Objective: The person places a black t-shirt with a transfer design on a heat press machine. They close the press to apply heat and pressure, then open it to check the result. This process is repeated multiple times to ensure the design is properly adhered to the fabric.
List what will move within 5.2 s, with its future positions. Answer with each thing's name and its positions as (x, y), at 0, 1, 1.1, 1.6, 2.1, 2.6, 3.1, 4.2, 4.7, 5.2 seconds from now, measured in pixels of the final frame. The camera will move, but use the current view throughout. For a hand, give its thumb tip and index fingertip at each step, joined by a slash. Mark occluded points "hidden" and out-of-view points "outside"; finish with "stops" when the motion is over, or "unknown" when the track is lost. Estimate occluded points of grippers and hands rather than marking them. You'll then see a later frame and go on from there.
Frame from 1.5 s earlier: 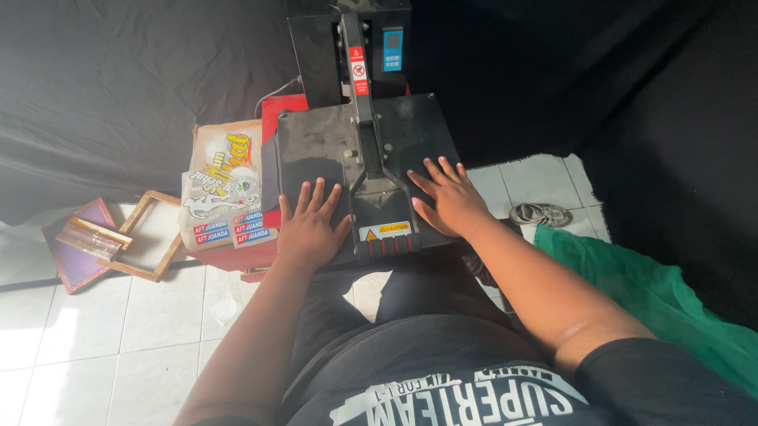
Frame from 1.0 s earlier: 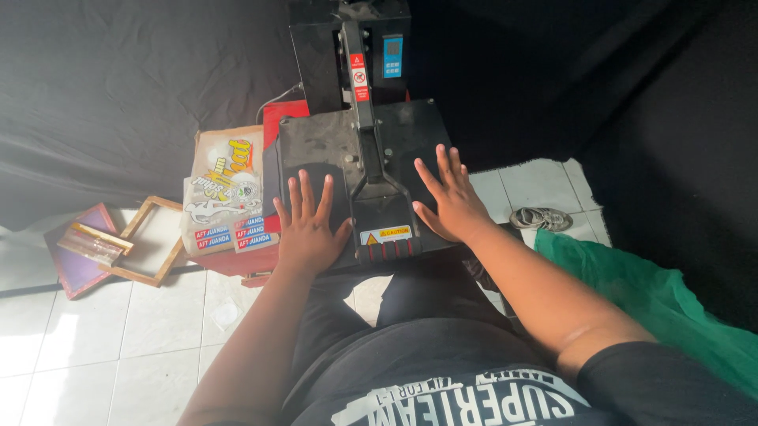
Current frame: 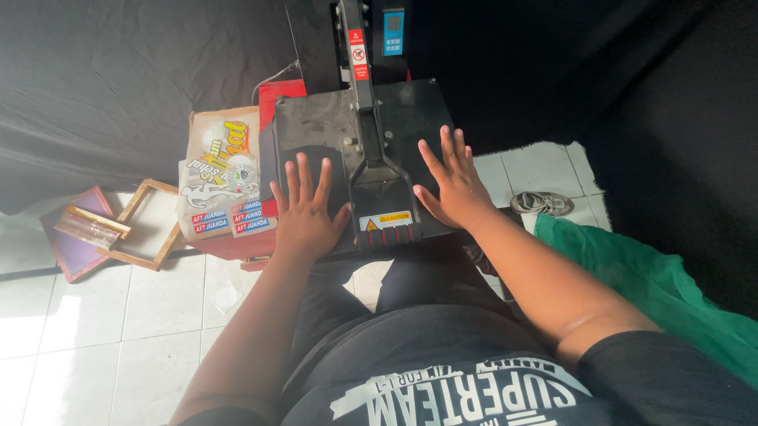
left hand: (350, 207)/(325, 160) (321, 184)/(303, 162) (319, 194)/(299, 172) (295, 191)/(270, 171) (291, 201)/(285, 210) (378, 246)/(365, 206) (341, 242)/(322, 214) (335, 194)/(318, 171) (336, 195)/(318, 171) unknown
right hand: (418, 187)/(422, 140) (429, 167)/(431, 141) (434, 172)/(441, 147) (454, 171)/(466, 142) (465, 168)/(473, 166) (395, 247)/(391, 210) (435, 232)/(439, 198) (425, 203)/(431, 174) (412, 174)/(417, 147) (418, 192)/(421, 162)

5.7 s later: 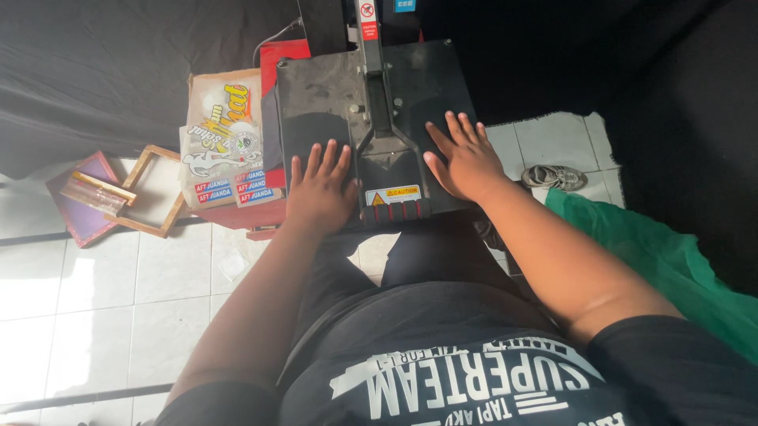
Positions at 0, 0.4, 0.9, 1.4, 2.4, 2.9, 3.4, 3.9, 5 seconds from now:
black heat press lid with handle: (375, 125) (375, 125) (378, 126) (376, 127) (374, 122) (388, 68) (385, 51) (388, 63) (388, 63)
left hand: (359, 185)/(344, 152) (407, 232)/(408, 204) (407, 227)/(399, 199) (387, 225)/(380, 185) (290, 218)/(296, 201) (231, 112)/(253, 111) (219, 57)/(238, 65) (353, 195)/(339, 169) (352, 213)/(338, 187)
right hand: (427, 157)/(429, 129) (479, 183)/(472, 178) (492, 194)/(489, 197) (498, 190)/(489, 192) (501, 182)/(492, 188) (572, 59)/(541, 79) (565, 11)/(538, 25) (422, 165)/(419, 141) (419, 190)/(409, 165)

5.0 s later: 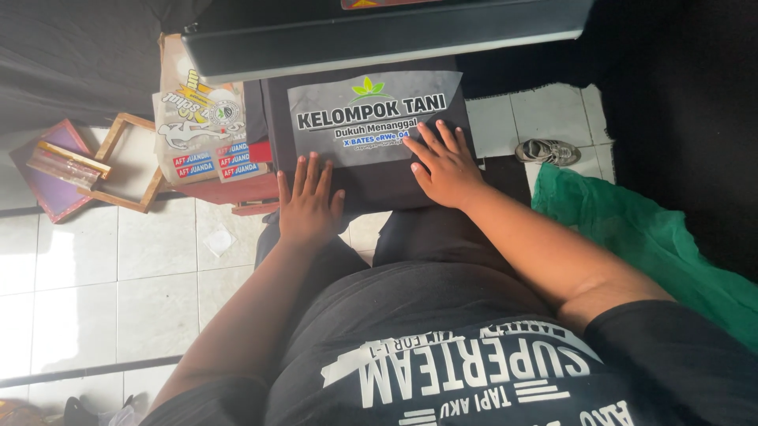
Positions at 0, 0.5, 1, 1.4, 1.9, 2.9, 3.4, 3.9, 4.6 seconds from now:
left hand: (344, 191)/(329, 163) (344, 191)/(326, 162) (340, 189)/(315, 154) (272, 149)/(280, 158) (259, 167)/(250, 173) (277, 194)/(247, 184) (328, 186)/(294, 155) stops
right hand: (414, 166)/(404, 139) (416, 167)/(404, 140) (429, 154)/(424, 121) (473, 129)/(461, 144) (484, 143)/(487, 150) (488, 160)/(489, 151) (448, 158)/(456, 127) (452, 156)/(448, 132) (452, 156)/(448, 131)

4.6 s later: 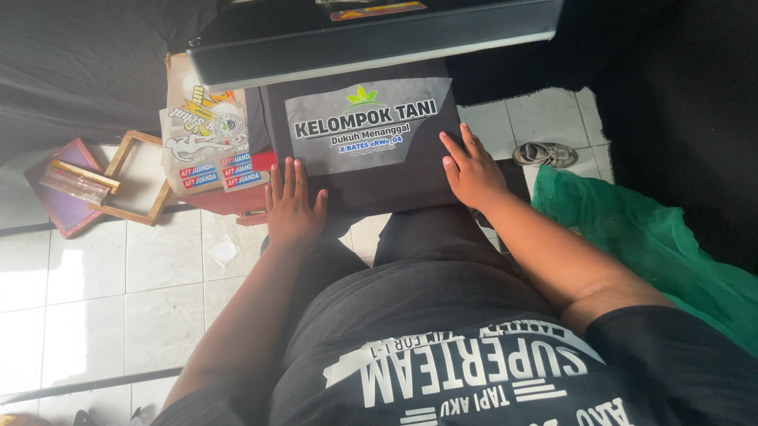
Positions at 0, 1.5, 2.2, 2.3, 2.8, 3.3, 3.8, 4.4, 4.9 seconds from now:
black heat press lid with handle: (375, 34) (377, 97) (369, 106) stops
left hand: (325, 193)/(297, 162) (268, 169)/(262, 197) (287, 202)/(280, 220) (289, 198)/(279, 212) (343, 141)/(322, 112) (345, 147)/(313, 101) (348, 146)/(328, 115) stops
right hand: (447, 159)/(443, 135) (503, 129)/(515, 143) (482, 164)/(499, 173) (479, 162)/(495, 166) (416, 129)/(416, 96) (418, 128)/(425, 78) (415, 132)/(413, 100) stops

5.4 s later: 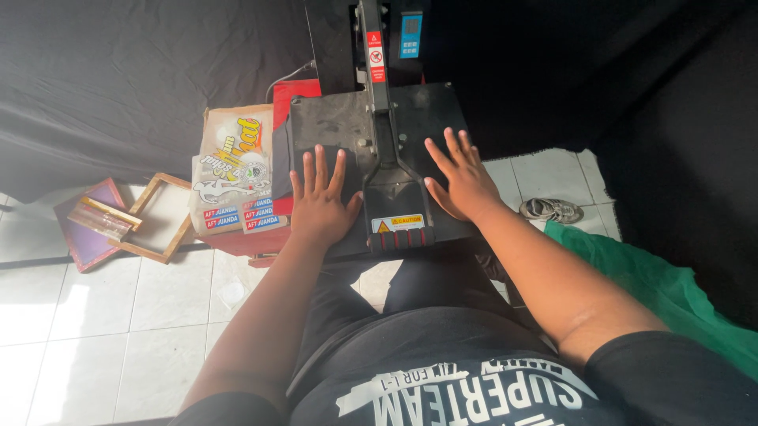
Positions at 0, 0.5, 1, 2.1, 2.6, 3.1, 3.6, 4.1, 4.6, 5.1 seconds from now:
right hand: (426, 180)/(426, 150) (427, 182)/(429, 145) (427, 183)/(424, 155) (426, 186)/(419, 163) (426, 185)/(419, 161) (425, 180)/(420, 160) (434, 170)/(445, 147) (418, 200)/(419, 169) (442, 175)/(452, 148) (475, 174)/(485, 172)

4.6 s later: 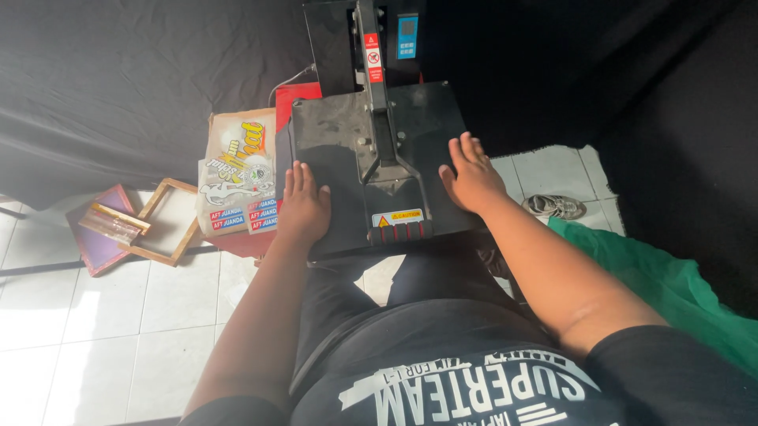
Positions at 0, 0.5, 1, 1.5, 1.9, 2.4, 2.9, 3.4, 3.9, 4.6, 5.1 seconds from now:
left hand: (326, 189)/(308, 169) (310, 204)/(290, 193) (359, 236)/(340, 206) (372, 208)/(355, 179) (377, 190)/(355, 166) (346, 181)/(324, 161) (358, 209)/(329, 182) (356, 189)/(343, 164) (358, 191)/(342, 165) (337, 194)/(317, 167) (308, 183)/(295, 195)
right hand: (440, 170)/(450, 145) (473, 170)/(483, 167) (441, 213)/(445, 184) (416, 198)/(422, 166) (406, 183)/(416, 152) (422, 176)/(425, 148) (429, 197)/(440, 169) (425, 178)/(425, 154) (425, 176)/(427, 154) (441, 172)/(449, 143) (468, 156)/(478, 161)

